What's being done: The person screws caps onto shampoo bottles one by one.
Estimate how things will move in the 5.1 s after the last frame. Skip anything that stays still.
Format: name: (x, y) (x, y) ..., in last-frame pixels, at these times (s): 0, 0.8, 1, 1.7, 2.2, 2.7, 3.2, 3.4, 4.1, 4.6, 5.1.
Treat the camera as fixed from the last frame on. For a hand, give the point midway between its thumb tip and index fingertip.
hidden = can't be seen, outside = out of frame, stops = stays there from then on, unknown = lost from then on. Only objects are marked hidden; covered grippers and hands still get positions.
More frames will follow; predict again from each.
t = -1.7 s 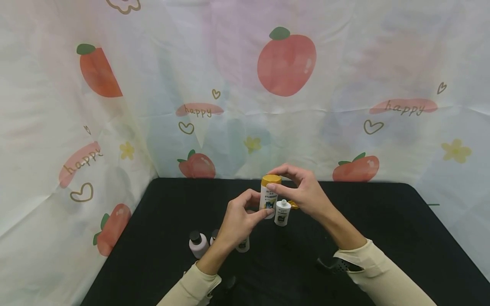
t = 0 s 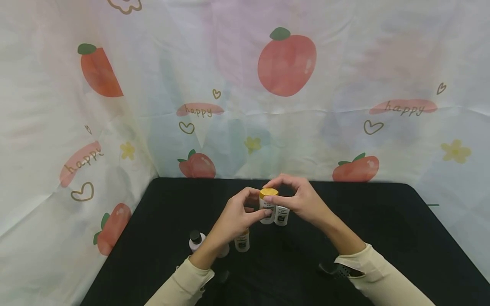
white shampoo bottle: (267, 210) (265, 221) (264, 223) (263, 235) (263, 239) stops
gold bottle cap: (269, 193) (264, 206) (264, 209) (263, 221) (263, 224) stops
left hand: (276, 202) (273, 213) (273, 215) (271, 225) (272, 229) (275, 229) (274, 210) (278, 204) (286, 198) (288, 200) (289, 203)
right hand: (275, 195) (271, 207) (271, 209) (269, 220) (270, 224) (272, 224) (290, 200) (298, 193) (300, 200) stops

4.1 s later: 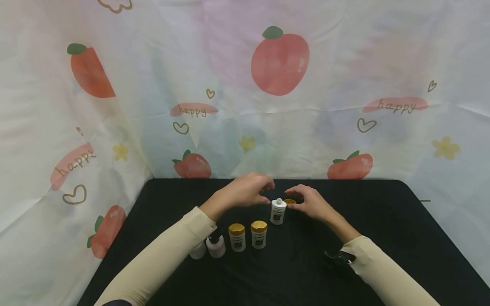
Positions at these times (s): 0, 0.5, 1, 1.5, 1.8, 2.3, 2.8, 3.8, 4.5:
white shampoo bottle: (277, 212) (277, 212) (277, 212) (278, 212) (276, 211) (274, 202) (263, 191) (244, 193) (241, 198)
left hand: (281, 197) (283, 199) (284, 202) (285, 205) (284, 204) (279, 194) (268, 184) (251, 180) (253, 182)

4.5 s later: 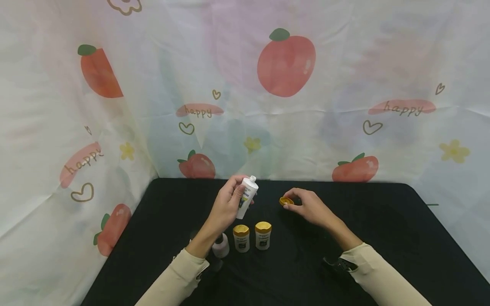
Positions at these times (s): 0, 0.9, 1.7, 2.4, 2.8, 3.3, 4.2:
white shampoo bottle: (247, 198) (248, 194) (251, 193) (265, 198) (268, 199) (268, 198) (271, 202)
gold bottle cap: (286, 201) (285, 193) (281, 186) (278, 178) (277, 177) (276, 179) (279, 182)
left hand: (258, 182) (260, 188) (263, 190) (276, 196) (279, 197) (281, 196) (283, 199)
right hand: (292, 202) (290, 193) (287, 188) (287, 181) (285, 179) (285, 181) (283, 184)

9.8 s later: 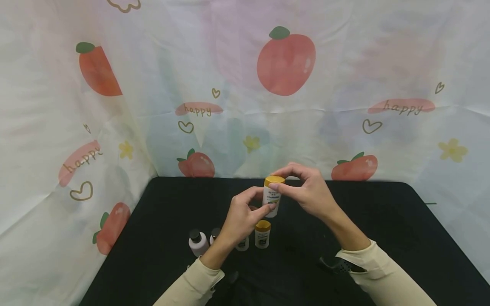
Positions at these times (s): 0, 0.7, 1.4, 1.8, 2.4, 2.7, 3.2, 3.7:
white shampoo bottle: (271, 200) (272, 201) (276, 206) (279, 212) (283, 221) (284, 226) (283, 233) (281, 237)
gold bottle cap: (274, 181) (275, 182) (276, 191) (279, 195) (284, 207) (285, 211) (285, 219) (283, 223)
left hand: (282, 199) (282, 200) (287, 197) (290, 203) (293, 213) (293, 218) (292, 224) (289, 228)
right hand: (281, 183) (281, 184) (281, 192) (286, 196) (291, 207) (293, 211) (291, 218) (289, 222)

